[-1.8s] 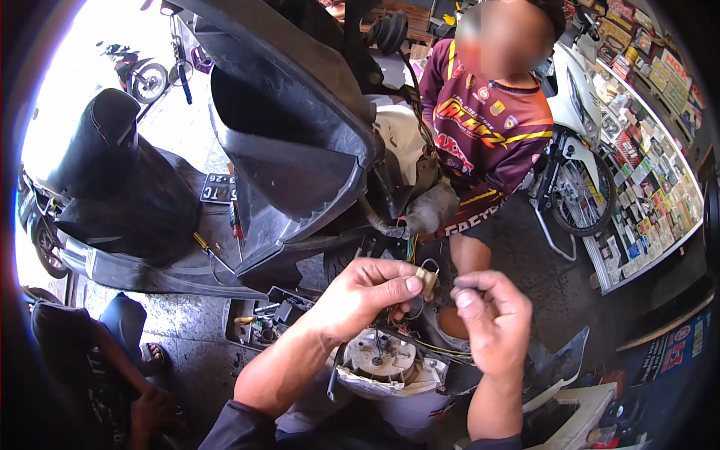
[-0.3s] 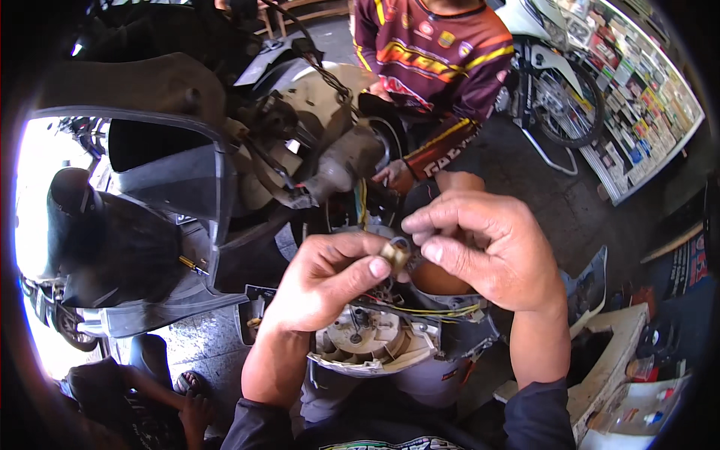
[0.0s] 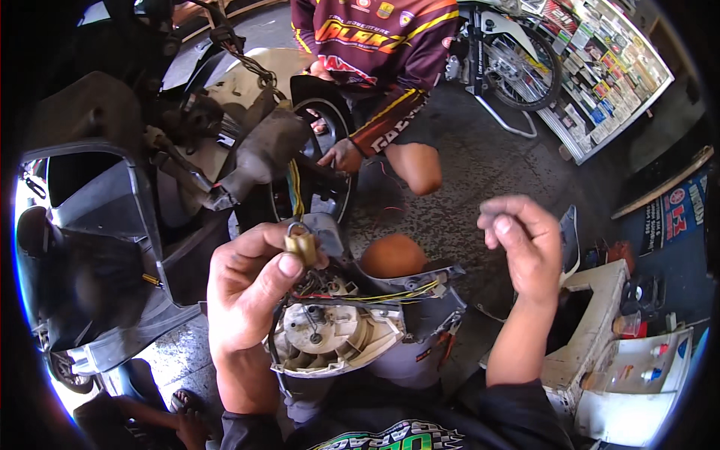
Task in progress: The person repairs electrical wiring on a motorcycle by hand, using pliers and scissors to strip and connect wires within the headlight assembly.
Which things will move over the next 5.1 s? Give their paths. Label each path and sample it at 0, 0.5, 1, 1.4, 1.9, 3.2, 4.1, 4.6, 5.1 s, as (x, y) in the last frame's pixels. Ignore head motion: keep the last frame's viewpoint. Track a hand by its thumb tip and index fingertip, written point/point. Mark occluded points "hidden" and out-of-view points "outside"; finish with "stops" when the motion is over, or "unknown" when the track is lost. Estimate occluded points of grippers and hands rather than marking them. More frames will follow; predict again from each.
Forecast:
handlebar cover with speedometer and wiring: (343, 321) (345, 301) (335, 305) (332, 301) (360, 296) (347, 273) (311, 290) (323, 300) (339, 308)
left hand: (296, 257)/(307, 245) (270, 235)/(274, 210) (371, 419)/(368, 413) (418, 344)/(435, 313) (398, 315)/(412, 293) (384, 339)/(397, 312) (387, 327)/(391, 300) (387, 354)/(397, 325) (187, 330)/(192, 319)
right hand: (493, 226)/(480, 211) (453, 281)/(451, 262) (435, 291)/(446, 258) (423, 290)/(430, 266) (500, 276)/(506, 257) (456, 297)/(461, 300) (432, 281)/(437, 278) (459, 240)/(424, 237) (464, 237)/(440, 233)

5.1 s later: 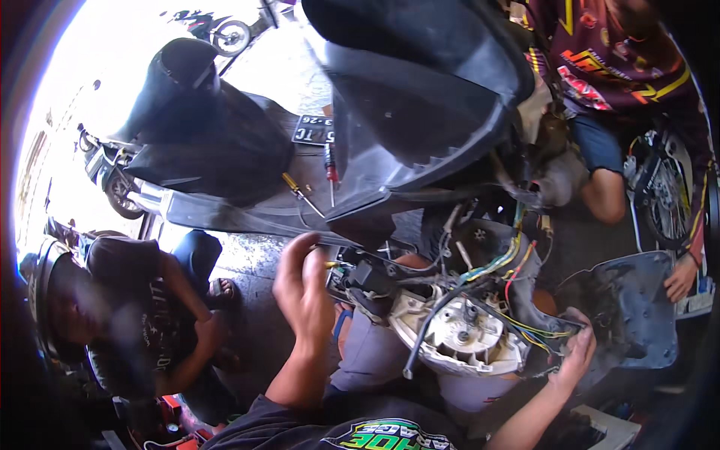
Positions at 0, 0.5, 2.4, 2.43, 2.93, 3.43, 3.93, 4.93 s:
handlebar cover with speedometer and wiring: (459, 321) (457, 320) (452, 316) (453, 317) (455, 316) (455, 310) (476, 293) (517, 288)
left hand: (331, 261)/(336, 252) (330, 235)/(375, 247) (334, 241)/(357, 246) (334, 243)/(355, 248) (336, 249)/(346, 249) (342, 259)/(357, 260) (315, 244)/(352, 231) (367, 287)/(366, 228)
right hand: (591, 327)/(572, 312) (591, 325)/(573, 309) (580, 312)/(564, 304) (580, 312)/(564, 304) (578, 315)/(562, 305) (580, 309)/(566, 304) (589, 312)/(580, 300) (593, 330)/(587, 322)

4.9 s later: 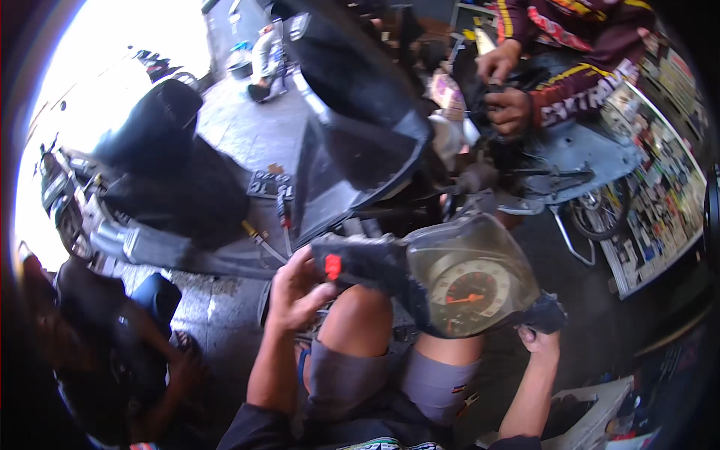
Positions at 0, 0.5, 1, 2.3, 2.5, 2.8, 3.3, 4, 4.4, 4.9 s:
handlebar cover with speedometer and wiring: (450, 276) (451, 278) (452, 275) (444, 306) (436, 289) (427, 284) (406, 290) (404, 283) (412, 283) (409, 290)
left hand: (334, 287)/(327, 244) (333, 286)/(322, 255) (339, 286)/(327, 244) (352, 295)/(351, 266) (353, 287)/(362, 261) (363, 288)/(378, 263) (367, 302)/(378, 278) (387, 293)/(375, 268) (388, 293)/(378, 271) (371, 288)/(379, 269)
right hand: (532, 302)/(525, 299) (531, 299)/(522, 298) (533, 301)/(527, 297) (531, 306)/(522, 302) (579, 275)/(575, 265) (440, 305)/(427, 249) (419, 281)/(412, 263) (408, 273)/(393, 258) (430, 263)/(417, 244) (424, 275)/(418, 256)

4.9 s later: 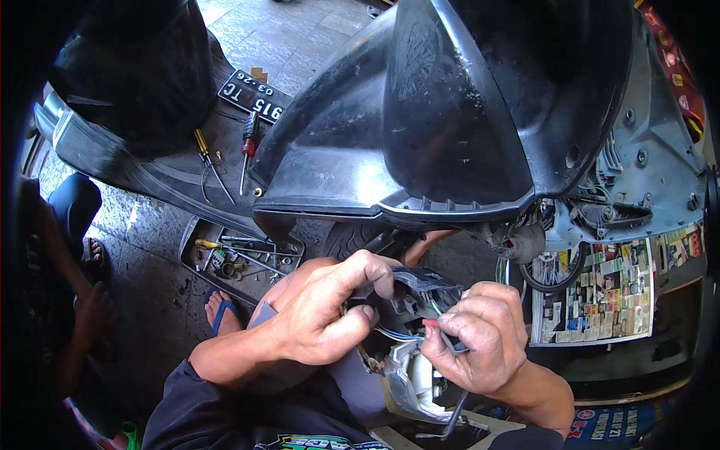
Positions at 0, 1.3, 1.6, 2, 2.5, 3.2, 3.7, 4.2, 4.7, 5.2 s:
handlebar cover with speedometer and wiring: (414, 343) (373, 300) (372, 302) (375, 304) (406, 324) (419, 355) (419, 355) (402, 341) stops
left hand: (360, 318)/(378, 297) (339, 279)/(346, 276) (332, 281)/(346, 272) (344, 284)/(355, 271) (362, 288)/(387, 269) (389, 309)/(399, 290) (400, 331)/(399, 303) (360, 297)/(372, 288) (373, 299)/(377, 288) (377, 305)/(379, 294)
right hand: (431, 324)/(447, 316) (356, 359)/(363, 353) (349, 364)/(354, 353) (366, 356)/(375, 335) (427, 329)/(442, 314) (443, 340)/(457, 325) (445, 345)/(463, 333) (405, 360)/(406, 348) (422, 353)/(428, 337) (417, 366)/(414, 364)

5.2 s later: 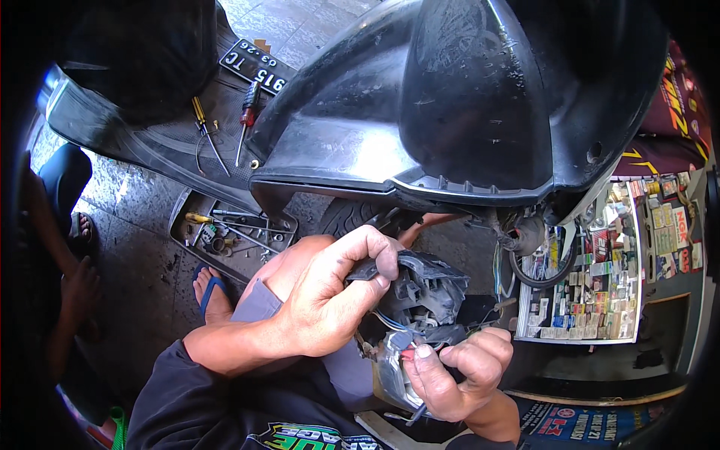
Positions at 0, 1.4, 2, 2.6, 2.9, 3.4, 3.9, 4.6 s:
handlebar cover with speedometer and wiring: (411, 326) (439, 348) (440, 349) stops
left hand: (382, 288)/(384, 277) (419, 356)/(429, 291) (412, 355)/(430, 294) (415, 340)/(428, 285) (420, 338)/(428, 281) (432, 341)/(439, 281) (431, 338)/(440, 278) (432, 333)/(438, 275)
right hand: (417, 354)/(417, 352) (464, 340)/(482, 336) (466, 336)/(478, 334) (466, 340)/(487, 333) (468, 350)/(484, 342) (479, 349)/(485, 343) (473, 346)/(484, 335) (469, 348)/(482, 333)

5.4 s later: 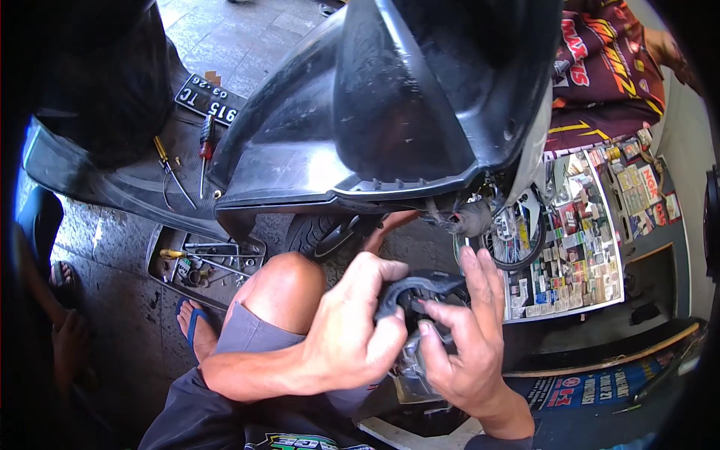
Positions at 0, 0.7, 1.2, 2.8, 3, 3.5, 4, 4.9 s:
handlebar cover with speedometer and wiring: (416, 332) (373, 335) (351, 318) (362, 320) (357, 316) (349, 314) (355, 316) (285, 323)
left hand: (394, 312)/(397, 270) (290, 261)/(311, 235) (238, 228)/(250, 208) (331, 349)/(308, 307) (324, 344)/(307, 308) (323, 340)/(319, 319) (341, 339)/(347, 323) (349, 251)/(331, 211)
right hand: (426, 328)/(433, 301) (459, 363)/(457, 348) (452, 332)/(432, 330) (440, 347)/(415, 338) (443, 341)/(421, 330) (441, 332)/(422, 320) (445, 334)/(430, 321) (337, 359)/(346, 362)

